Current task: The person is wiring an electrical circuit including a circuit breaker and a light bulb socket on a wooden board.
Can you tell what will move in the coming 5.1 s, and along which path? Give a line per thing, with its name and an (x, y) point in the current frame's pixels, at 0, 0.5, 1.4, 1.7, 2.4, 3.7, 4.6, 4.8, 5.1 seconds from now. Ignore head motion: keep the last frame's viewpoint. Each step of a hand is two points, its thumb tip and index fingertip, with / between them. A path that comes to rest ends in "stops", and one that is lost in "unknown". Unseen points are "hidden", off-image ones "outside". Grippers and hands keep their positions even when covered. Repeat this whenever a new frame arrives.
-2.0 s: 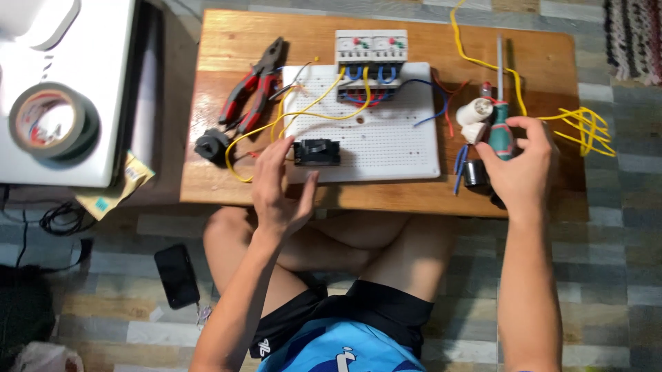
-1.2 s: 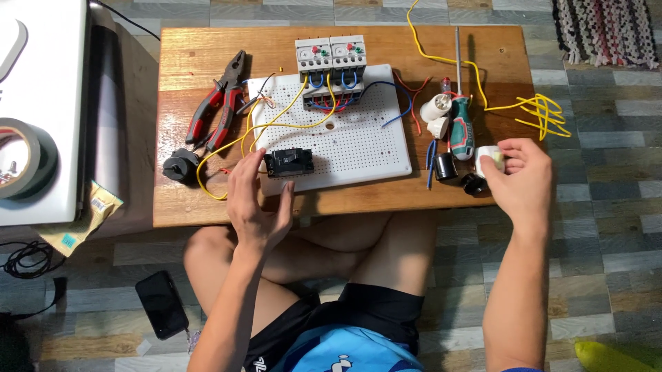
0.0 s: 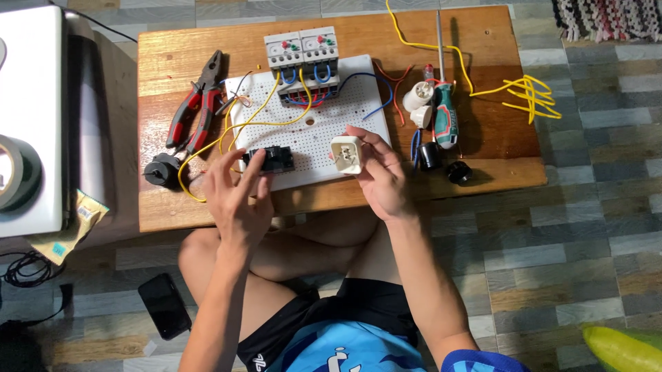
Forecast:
white square electrical socket: (346, 155) (341, 184) (324, 172) (325, 172) (330, 153) (323, 127) stops
short red wire: (395, 79) (395, 79) (395, 79) (389, 70) (409, 24) (297, 70) (279, 77) (289, 79) (295, 82)
left hand: (263, 175)/(264, 151) (365, 207)/(332, 149) (342, 192)/(334, 163) (343, 193)/(334, 164) (347, 170)/(342, 155) (292, 68)/(294, 68) (290, 70)/(298, 76) (296, 74)/(303, 82) (301, 86)/(300, 86)
right hand: (363, 148)/(351, 126) (357, 175)/(343, 155) (416, 74)/(416, 62) (404, 72)/(389, 68) (423, 31)/(411, 31) (305, 73)/(305, 69) (299, 65)/(297, 75) (304, 65)/(305, 75) (319, 84)/(317, 82)

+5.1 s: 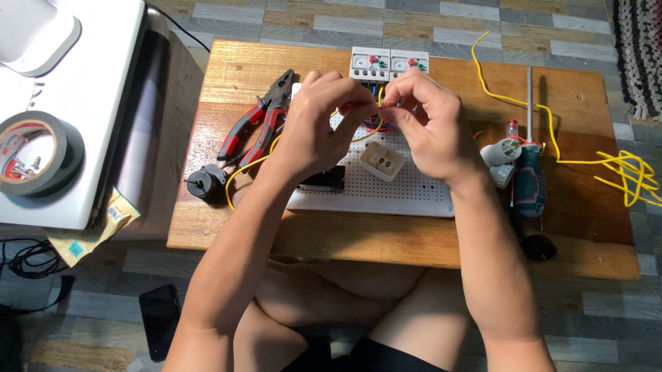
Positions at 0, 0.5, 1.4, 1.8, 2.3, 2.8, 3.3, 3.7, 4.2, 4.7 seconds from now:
short red wire: (362, 105) (353, 104) (354, 107) (354, 101) (371, 105) (367, 107) (371, 100) (369, 108) (368, 104) (344, 74)
left hand: (370, 111)/(369, 111) (371, 108)/(366, 109) (374, 118)/(370, 114) (374, 105)/(366, 112) (366, 113)/(368, 113) (367, 114)/(365, 115) (371, 105)/(365, 112) (372, 114)/(361, 119) (378, 111)/(369, 115) (338, 78)/(349, 81)
right hand: (387, 112)/(388, 109) (381, 107)/(386, 100) (384, 109)/(392, 114) (379, 107)/(382, 104) (388, 108)/(388, 112) (383, 110)/(386, 112) (380, 98)/(382, 100) (385, 109)/(387, 113) (385, 106)/(389, 110) (363, 134)/(359, 98)

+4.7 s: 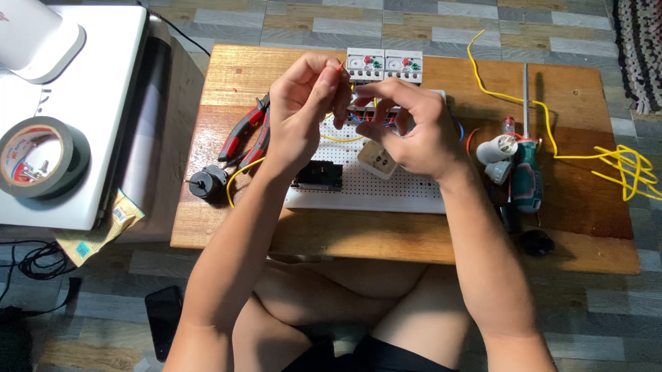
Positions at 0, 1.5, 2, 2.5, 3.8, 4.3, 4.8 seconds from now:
short red wire: (339, 70) (343, 129) (331, 92) (344, 125) (337, 120) (377, 58) (381, 80)
left hand: (333, 74)/(345, 78) (366, 103)/(369, 108) (361, 99)/(367, 111) (360, 103)/(363, 108) (371, 103)/(370, 106) (371, 118)/(379, 103) (376, 104)/(381, 106)
right hand: (361, 131)/(356, 94) (381, 100)/(381, 109) (371, 92)/(371, 93) (372, 100)/(380, 103) (380, 107)/(380, 108) (406, 79)/(401, 73) (408, 83)/(403, 85)

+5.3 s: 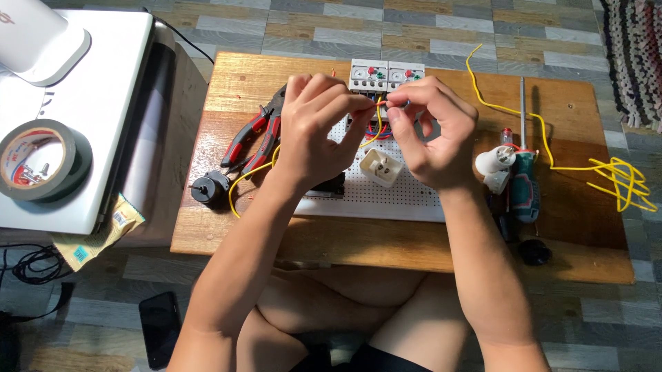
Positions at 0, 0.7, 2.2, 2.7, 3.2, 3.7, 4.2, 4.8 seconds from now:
white square electrical socket: (381, 167) (381, 167) (400, 131) (394, 128) (387, 124) (388, 125) (390, 129) (396, 127)
short red wire: (374, 103) (383, 114) (377, 118) (382, 128) (379, 125) (378, 125) (381, 127) (359, 83)
left hand: (372, 106)/(371, 111) (380, 116)/(385, 120) (369, 128)/(383, 121) (372, 128)/(381, 129) (372, 127)/(379, 122) (376, 131)/(373, 125) (374, 124)/(374, 118) (375, 117)/(373, 116)
right hand: (391, 102)/(387, 97) (403, 95)/(394, 94) (404, 146)/(404, 108) (402, 144)/(405, 97) (401, 139)/(398, 104) (397, 144)/(393, 104) (398, 145)/(398, 98) (394, 148)/(406, 95)

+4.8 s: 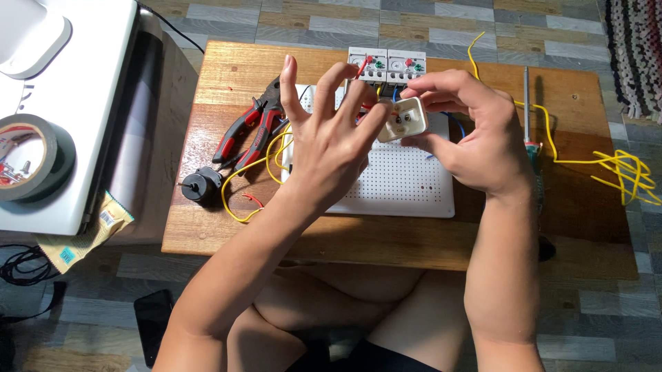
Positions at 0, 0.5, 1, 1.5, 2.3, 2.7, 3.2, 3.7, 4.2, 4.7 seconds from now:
white square electrical socket: (402, 120) (403, 118) (397, 123) (398, 133) stops
short red wire: (361, 72) (362, 67) (358, 110) (357, 159) (356, 159) (351, 154) stops
left hand: (378, 109)/(376, 108) (370, 111)/(380, 107) (364, 135)/(376, 109) (378, 139)/(382, 136) (377, 138)/(380, 131) (376, 140)/(384, 134) (374, 141)/(384, 130) (380, 143)/(378, 134) (379, 140)/(380, 130) (374, 137)/(377, 135)
right hand: (398, 142)/(412, 85) (404, 146)/(420, 84) (400, 152)/(420, 76) (393, 158)/(411, 85) (392, 160)/(410, 82) stops

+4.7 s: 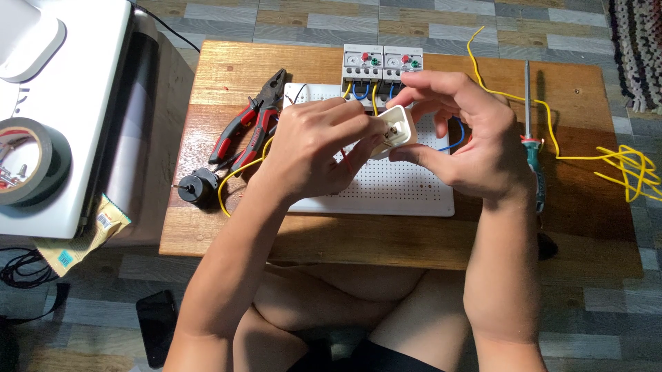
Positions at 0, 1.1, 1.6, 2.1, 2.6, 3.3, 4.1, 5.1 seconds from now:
short red wire: (343, 153) (340, 140) (352, 120) (341, 108) (358, 111) (361, 110) (346, 71) (370, 72)
left hand: (370, 136)/(373, 133) (346, 170)/(368, 86) (344, 123)/(368, 110) (343, 118)/(363, 93) (354, 117)/(365, 78) (352, 110)/(357, 108) (361, 122)/(367, 118) (368, 126)/(372, 119)
right hand: (387, 161)/(407, 80) (393, 149)/(415, 72) (392, 150)/(416, 70) (393, 150)/(416, 72) (393, 148)/(417, 73) (391, 141)/(412, 77) (392, 146)/(404, 83) (394, 149)/(410, 85)

